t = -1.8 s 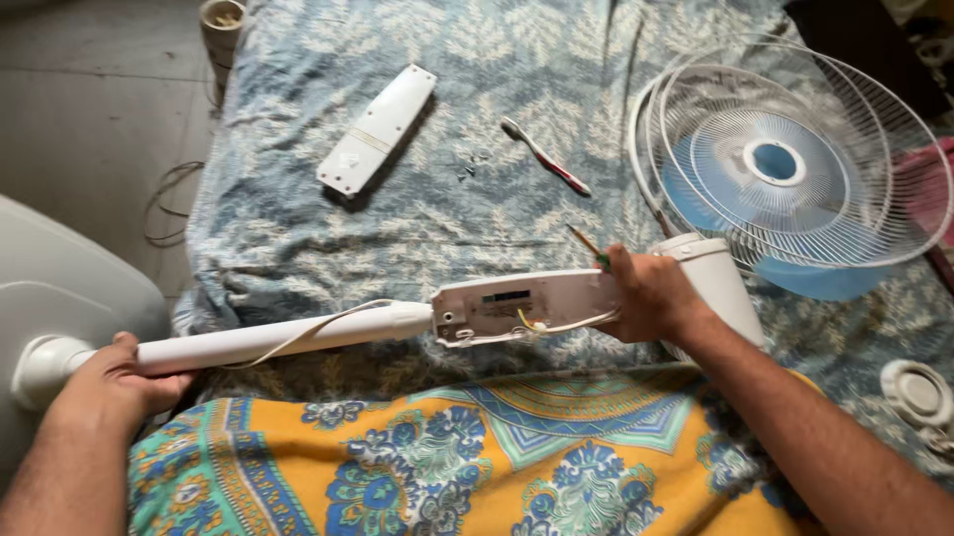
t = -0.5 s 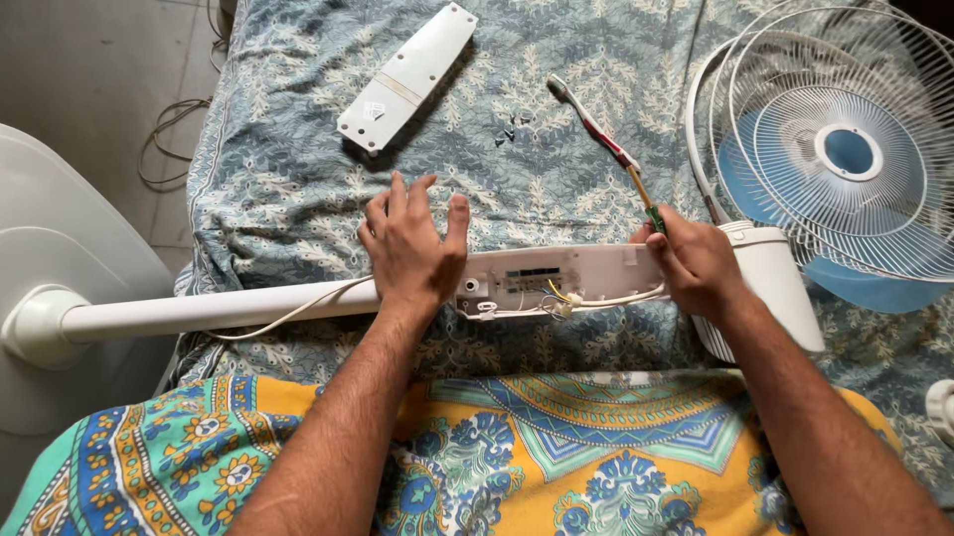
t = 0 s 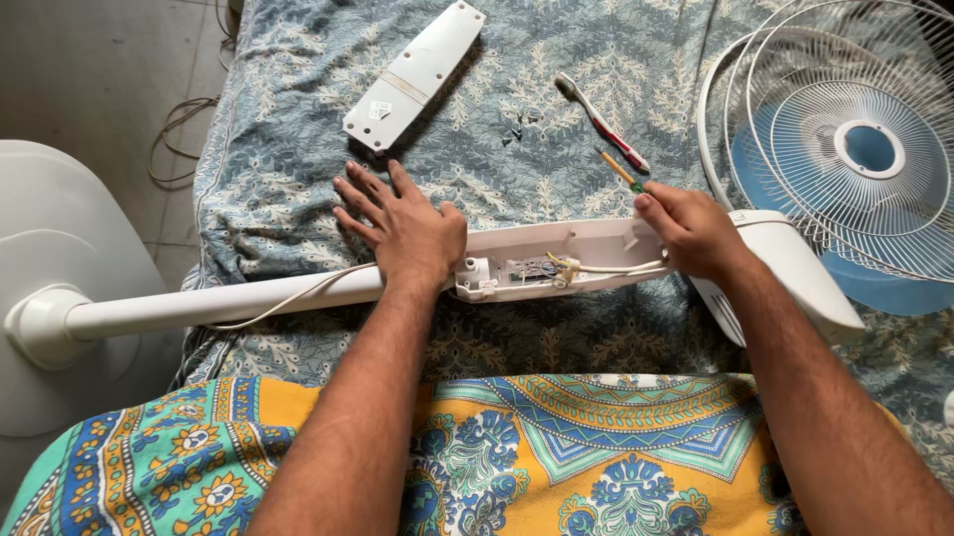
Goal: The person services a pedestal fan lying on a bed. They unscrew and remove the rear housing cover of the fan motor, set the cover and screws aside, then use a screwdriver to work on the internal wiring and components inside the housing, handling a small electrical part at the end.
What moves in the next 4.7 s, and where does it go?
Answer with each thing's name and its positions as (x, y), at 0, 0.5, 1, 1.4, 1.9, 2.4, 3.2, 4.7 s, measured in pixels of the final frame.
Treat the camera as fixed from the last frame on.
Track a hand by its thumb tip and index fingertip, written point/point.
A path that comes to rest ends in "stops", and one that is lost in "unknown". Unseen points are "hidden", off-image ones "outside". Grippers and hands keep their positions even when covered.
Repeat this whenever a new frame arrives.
green-handled screwdriver: (634, 183) (699, 138) (538, 213) (527, 228) (523, 235) (509, 224) (511, 232) (510, 249)
left hand: (440, 206)/(383, 161) (434, 202)/(370, 146) (482, 210)/(453, 137) (469, 203)/(421, 134) (468, 204)/(414, 132) (468, 203)/(416, 136) stops
right hand: (639, 200)/(646, 224) (692, 151)/(678, 158) (542, 217)/(545, 206) (526, 217)/(538, 210) (523, 232)/(528, 217) (488, 230)/(520, 213) (504, 230)/(550, 233) (517, 227)/(538, 238)

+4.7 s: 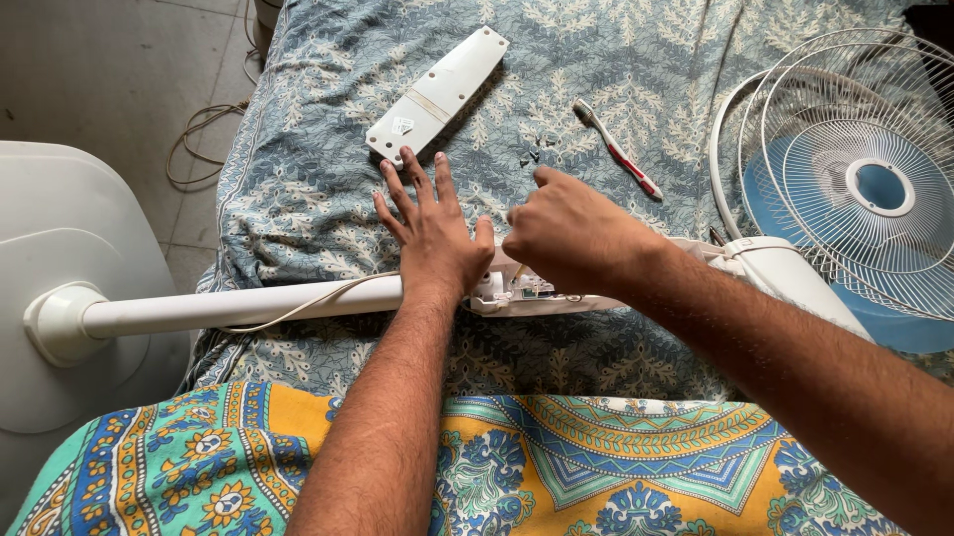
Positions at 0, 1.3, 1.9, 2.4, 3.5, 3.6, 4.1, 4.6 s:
white pedestal fan body: (483, 289) (482, 289) (484, 289) (483, 291) (448, 308) (440, 306) (470, 309) (466, 308)
green-handled screwdriver: (520, 268) (518, 250) (536, 216) (627, 173) (567, 332) (569, 325) (635, 305) (635, 304)
wired switch block with blue buttons: (537, 286) (537, 286) (537, 286) (537, 286) (537, 286) (537, 286) (573, 319) (575, 317)
left hand: (478, 220)/(433, 156) (474, 221)/(429, 157) (475, 221)/(429, 156) (477, 222)/(433, 162) (399, 239)/(407, 224) (397, 250)/(407, 235) (472, 316)/(477, 305) (473, 324)/(479, 318)
right hand: (529, 247)/(549, 259) (515, 290)/(523, 267) (521, 255)/(527, 247) (594, 181)/(603, 193) (546, 349)/(551, 333) (552, 339)/(555, 330) (592, 318)/(597, 319) (593, 309)/(602, 313)

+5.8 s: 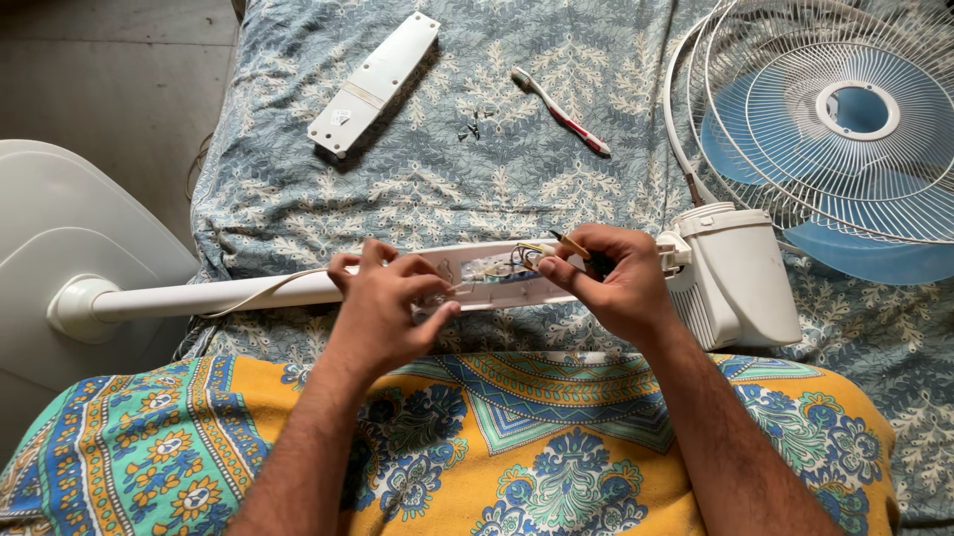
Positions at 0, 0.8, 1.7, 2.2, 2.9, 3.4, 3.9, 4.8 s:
green-handled screwdriver: (586, 255) (562, 263) (556, 282) (572, 283) (605, 253) (617, 247) (600, 258) (554, 287)
wired switch block with blue buttons: (499, 270) (489, 265) (482, 269) (475, 268) (510, 243) (520, 241) (505, 246) (460, 226)
left hand: (451, 307)/(448, 298) (448, 281)/(448, 281) (436, 257)/(437, 265) (433, 258)/(435, 258) (418, 286)/(413, 276) (440, 332)/(432, 320) (409, 370)/(400, 367) (452, 243)/(453, 224)
right hand: (547, 265)/(555, 271) (520, 296)/(551, 281) (495, 306)/(530, 279) (518, 288)/(560, 297) (551, 258)/(568, 260) (555, 251)/(590, 258) (548, 256)/(563, 233) (509, 323)/(518, 236)

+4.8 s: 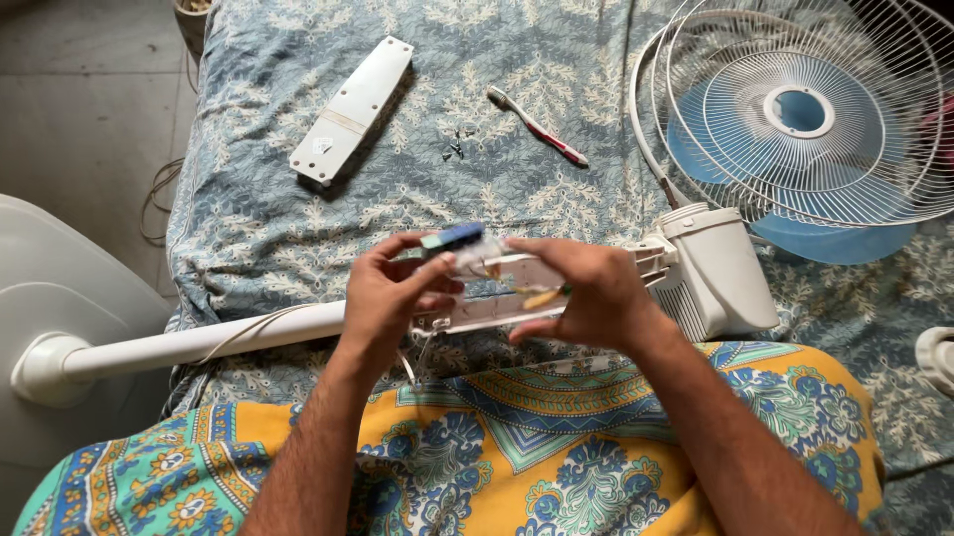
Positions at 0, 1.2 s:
green-handled screwdriver: (555, 295) (547, 239)
wired switch block with blue buttons: (456, 244) (539, 348)
left hand: (446, 260)/(442, 241) (523, 365)/(521, 329)
right hand: (511, 334)/(513, 248) (523, 166)/(547, 161)

